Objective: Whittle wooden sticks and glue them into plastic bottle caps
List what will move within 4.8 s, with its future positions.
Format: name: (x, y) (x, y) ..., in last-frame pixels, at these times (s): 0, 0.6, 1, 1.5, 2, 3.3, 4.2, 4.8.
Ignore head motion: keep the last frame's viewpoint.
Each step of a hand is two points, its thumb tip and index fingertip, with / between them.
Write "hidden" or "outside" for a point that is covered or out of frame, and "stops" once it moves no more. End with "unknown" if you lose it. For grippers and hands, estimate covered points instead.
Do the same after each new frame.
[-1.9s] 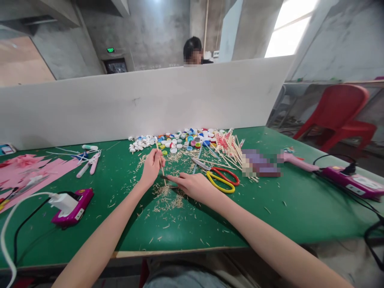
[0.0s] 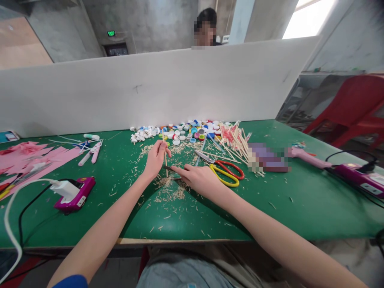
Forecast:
red utility knife: (179, 172) (178, 176) (179, 178) (179, 172) (179, 170) (178, 176) (179, 177) (184, 160)
right hand: (181, 177)/(172, 169) (186, 178)/(172, 170) (185, 178)/(172, 171) (186, 176)/(173, 167) (186, 176)/(173, 168) (186, 176)/(172, 169) (185, 179)/(172, 170) (190, 164)/(180, 152)

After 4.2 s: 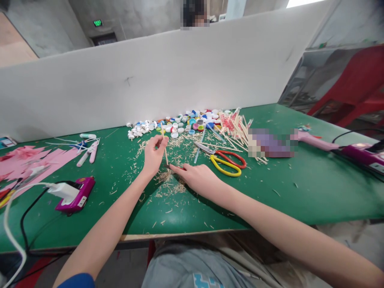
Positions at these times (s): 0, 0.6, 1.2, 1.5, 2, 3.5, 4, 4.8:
thin wooden stick: (166, 152) (162, 150) (174, 145) (188, 161) (191, 177) (174, 167) stops
red utility knife: (179, 171) (183, 153) (203, 140) (208, 141) (193, 151) (190, 153) stops
left hand: (167, 138)/(166, 145) (161, 135)/(161, 142) (180, 143)/(172, 146) (194, 164)/(188, 160) (193, 155)/(191, 155) (191, 154)/(182, 157) (195, 161)/(183, 159) (195, 161)/(185, 158)
right hand: (186, 173)/(172, 165) (189, 157)/(179, 145) (197, 141)/(197, 146) (199, 139)/(199, 143) (187, 154)/(190, 155) (190, 156)/(191, 152) (188, 153)/(192, 153) (187, 156)/(189, 155)

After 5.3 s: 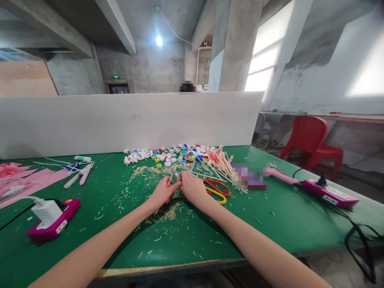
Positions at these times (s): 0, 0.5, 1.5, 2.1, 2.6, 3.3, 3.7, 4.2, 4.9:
thin wooden stick: (166, 189) (167, 189) (167, 188) (168, 200) (167, 197) (167, 199) (166, 200) (167, 199) (166, 194)

